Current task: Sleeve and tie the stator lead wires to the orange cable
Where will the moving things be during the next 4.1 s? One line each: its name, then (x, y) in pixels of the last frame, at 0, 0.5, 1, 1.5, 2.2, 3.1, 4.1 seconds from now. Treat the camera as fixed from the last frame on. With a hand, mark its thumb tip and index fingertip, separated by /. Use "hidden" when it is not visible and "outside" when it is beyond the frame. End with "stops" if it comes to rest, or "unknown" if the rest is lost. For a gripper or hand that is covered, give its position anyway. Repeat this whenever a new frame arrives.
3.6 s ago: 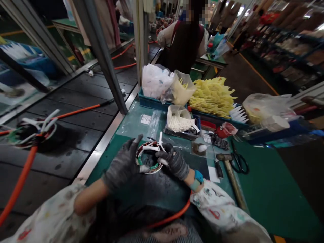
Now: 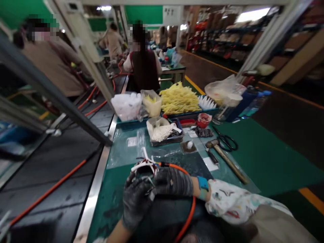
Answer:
stator with white sleeves and orange cable: (145, 174) (141, 165) (150, 174) (150, 175) (150, 174) (150, 174) (147, 175)
short white tie string: hidden hidden hidden hidden hidden (165, 196) (155, 189)
right hand: (154, 193)/(155, 193) (135, 169)/(135, 164) (148, 167)/(145, 162) (171, 162)/(166, 159) (154, 140)/(154, 138) (180, 199)/(178, 209) (151, 182)/(148, 180)

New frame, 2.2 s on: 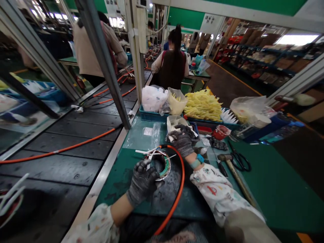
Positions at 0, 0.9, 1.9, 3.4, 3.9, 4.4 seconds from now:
white pointed plastic tool: (203, 150) (203, 150) (203, 150) (203, 150) (199, 145) (187, 169)
short white tie string: hidden (172, 188) (163, 179) hidden hidden hidden
right hand: (169, 135)/(170, 135) (189, 193)/(184, 202) (163, 171)/(160, 169) (203, 154)/(204, 152) (197, 150)/(198, 146) (185, 172)/(186, 166)

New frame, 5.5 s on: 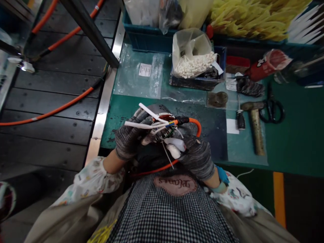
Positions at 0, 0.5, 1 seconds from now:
stator with white sleeves and orange cable: (158, 132) (173, 120) (180, 112)
white pointed plastic tool: (176, 143) (189, 135) (193, 123)
short white tie string: (168, 156) (179, 146) (189, 136)
left hand: (151, 134)/(154, 117) (175, 113)/(175, 102) (189, 97)/(178, 97)
right hand: (169, 143)/(169, 137) (183, 134)/(183, 126) (188, 122)/(189, 117)

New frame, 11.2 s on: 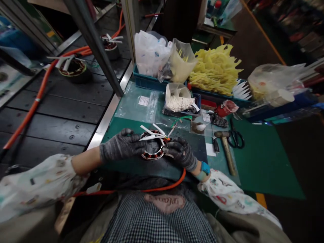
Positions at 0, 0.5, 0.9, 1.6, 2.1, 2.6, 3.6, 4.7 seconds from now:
left hand: (135, 146)/(145, 151) (178, 125)/(178, 120) (176, 129)/(174, 123) (170, 134)/(173, 131) (172, 135)/(173, 133) (169, 152)/(180, 149) (164, 160)/(171, 144) (206, 62)/(208, 60)
right hand: (165, 151)/(159, 151) (185, 152)/(186, 142) (169, 141)/(167, 136) (183, 140)/(180, 134) (172, 158)/(174, 153) (182, 155)/(180, 159) (183, 146)/(179, 143) unknown

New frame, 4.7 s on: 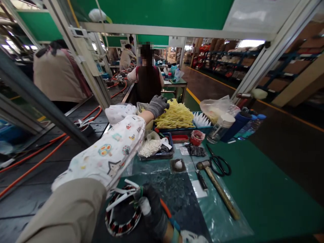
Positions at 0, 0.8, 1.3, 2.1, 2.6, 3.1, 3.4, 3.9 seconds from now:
stator with white sleeves and orange cable: hidden (128, 207) (129, 206) (127, 214) (124, 230) (124, 232) (125, 229) (123, 229)
left hand: (164, 111)/(166, 109) (120, 192)/(127, 177) (134, 226)/(139, 215) (122, 216)/(133, 191) outside/(123, 213) outside/(130, 225) outside/(132, 229) outside/(126, 215)

